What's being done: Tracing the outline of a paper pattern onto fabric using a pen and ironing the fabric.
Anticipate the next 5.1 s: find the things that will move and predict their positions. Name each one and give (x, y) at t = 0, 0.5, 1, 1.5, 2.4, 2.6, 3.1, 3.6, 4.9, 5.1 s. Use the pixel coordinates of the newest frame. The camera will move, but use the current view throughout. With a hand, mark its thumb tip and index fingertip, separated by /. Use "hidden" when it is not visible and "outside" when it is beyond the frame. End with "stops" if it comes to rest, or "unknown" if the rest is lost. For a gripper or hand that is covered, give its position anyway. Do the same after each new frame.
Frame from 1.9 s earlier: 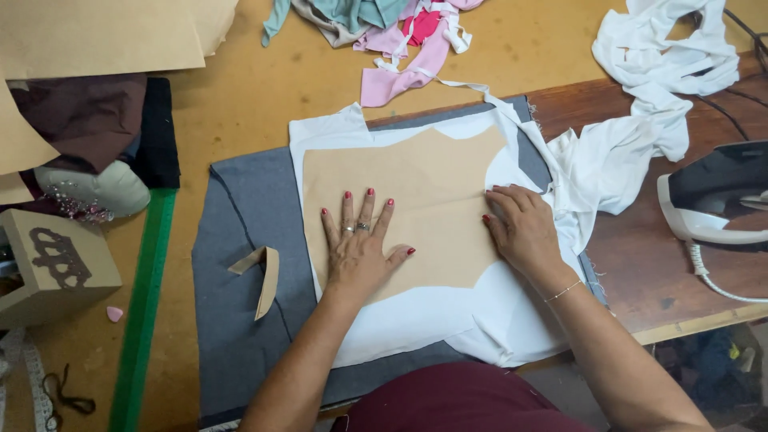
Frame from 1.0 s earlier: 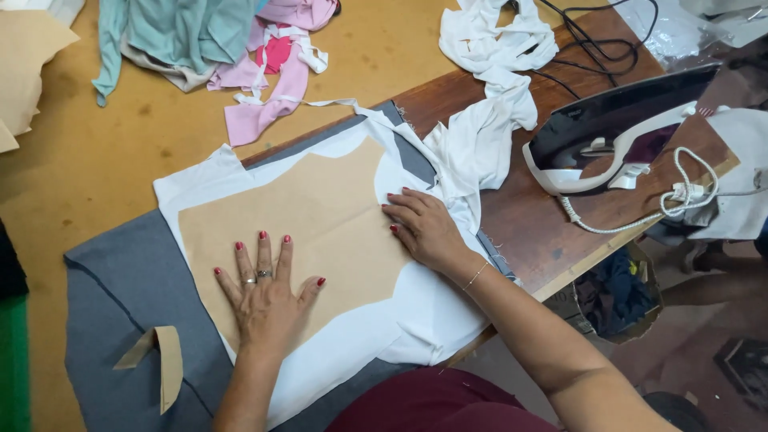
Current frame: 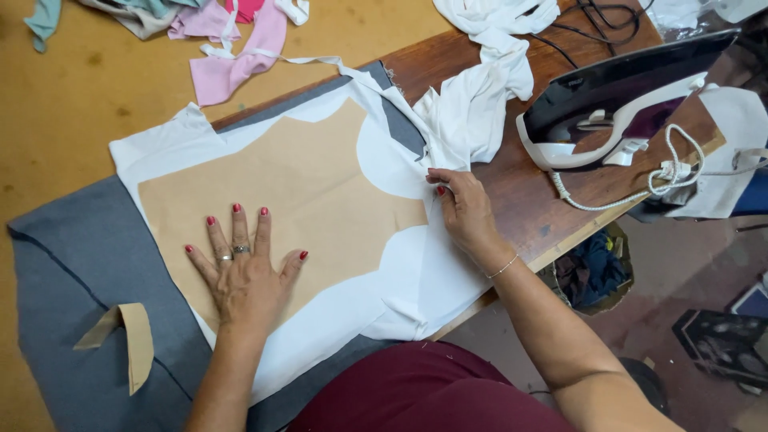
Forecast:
right hand: (443, 189)/(430, 174) (437, 196)/(426, 178) (367, 201)/(351, 182) (346, 217)/(345, 169) (347, 239)/(346, 193) (347, 240)/(346, 195) (347, 242)/(345, 195) (348, 242)/(347, 197) (344, 290)/(339, 238) (344, 292)/(338, 239)

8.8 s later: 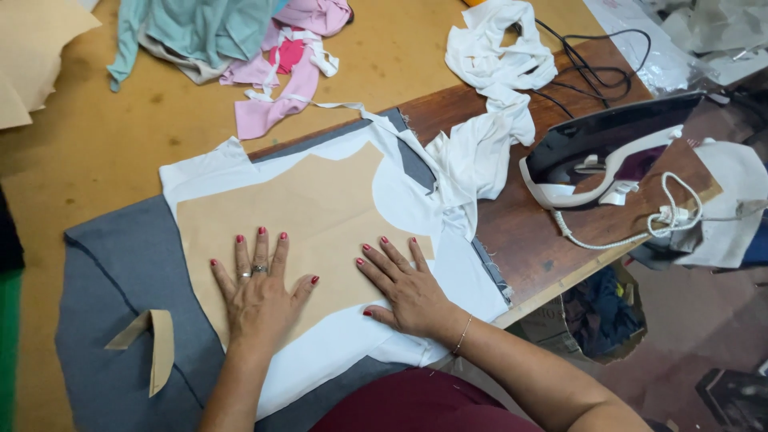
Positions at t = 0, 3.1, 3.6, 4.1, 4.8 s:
left hand: (314, 279)/(284, 236) outside unknown

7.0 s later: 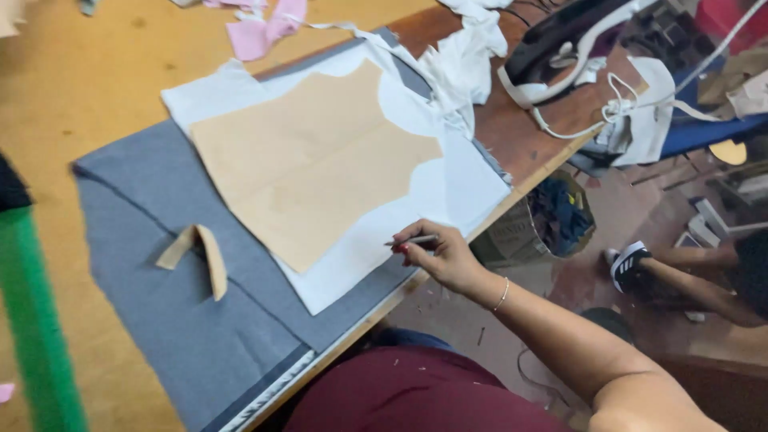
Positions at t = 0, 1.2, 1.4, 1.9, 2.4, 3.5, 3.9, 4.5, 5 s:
gray pen: (412, 241) (561, 153) (538, 151) (407, 244) (204, 389) hidden hidden hidden hidden
left hand: (199, 375)/(199, 346) (475, 217)/(484, 208) (492, 219)/(492, 205) (319, 325)/(315, 321) unknown
right hand: (400, 249)/(394, 243) (552, 152)/(551, 150) (527, 151)/(530, 151) unknown

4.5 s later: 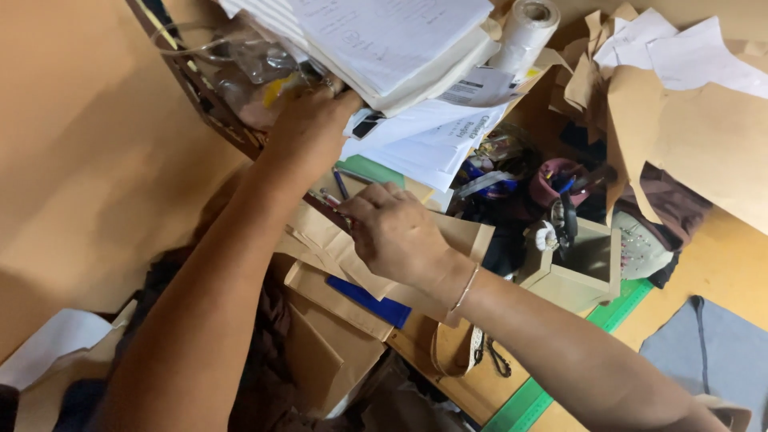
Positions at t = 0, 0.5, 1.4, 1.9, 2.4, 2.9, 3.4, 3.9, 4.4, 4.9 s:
dark blue pencil: (341, 185) (349, 185) (533, 331) (654, 427) outside outside outside outside outside outside
left hand: (322, 126)/(347, 115) (338, 137)/(348, 115) (340, 144)/(362, 121) unknown
right hand: (357, 221)/(340, 206) (364, 222)/(359, 217) (325, 191)/(336, 183) outside outside outside outside outside outside outside

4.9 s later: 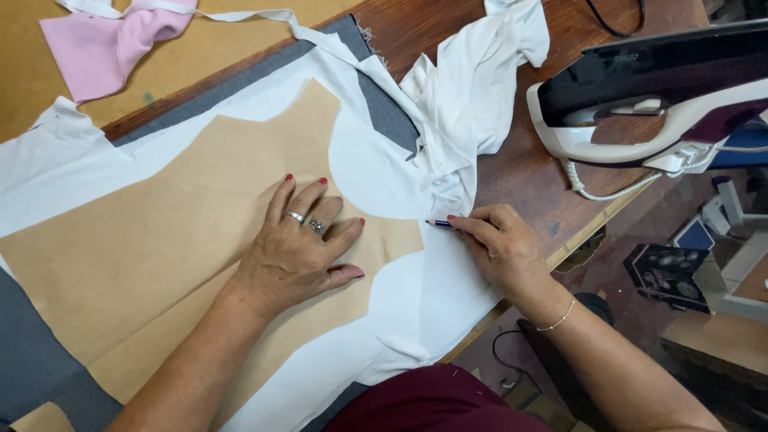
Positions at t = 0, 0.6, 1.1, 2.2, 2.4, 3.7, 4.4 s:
dark blue pencil: (444, 224) (358, 160) (346, 170) (348, 97) (355, 77) (332, 87) (351, 87)
left hand: (365, 267)/(356, 224) (362, 274)/(341, 206) (361, 274)/(339, 208) (362, 276)/(343, 209) (362, 276)/(342, 210) (303, 184)/(327, 110) (302, 174)/(321, 117)
right hand: (464, 227)/(451, 217) (361, 147)/(355, 152) (339, 159)/(336, 165) (346, 80)/(344, 88) (359, 60)/(352, 64) (351, 97)/(335, 79) (362, 94)/(351, 80)

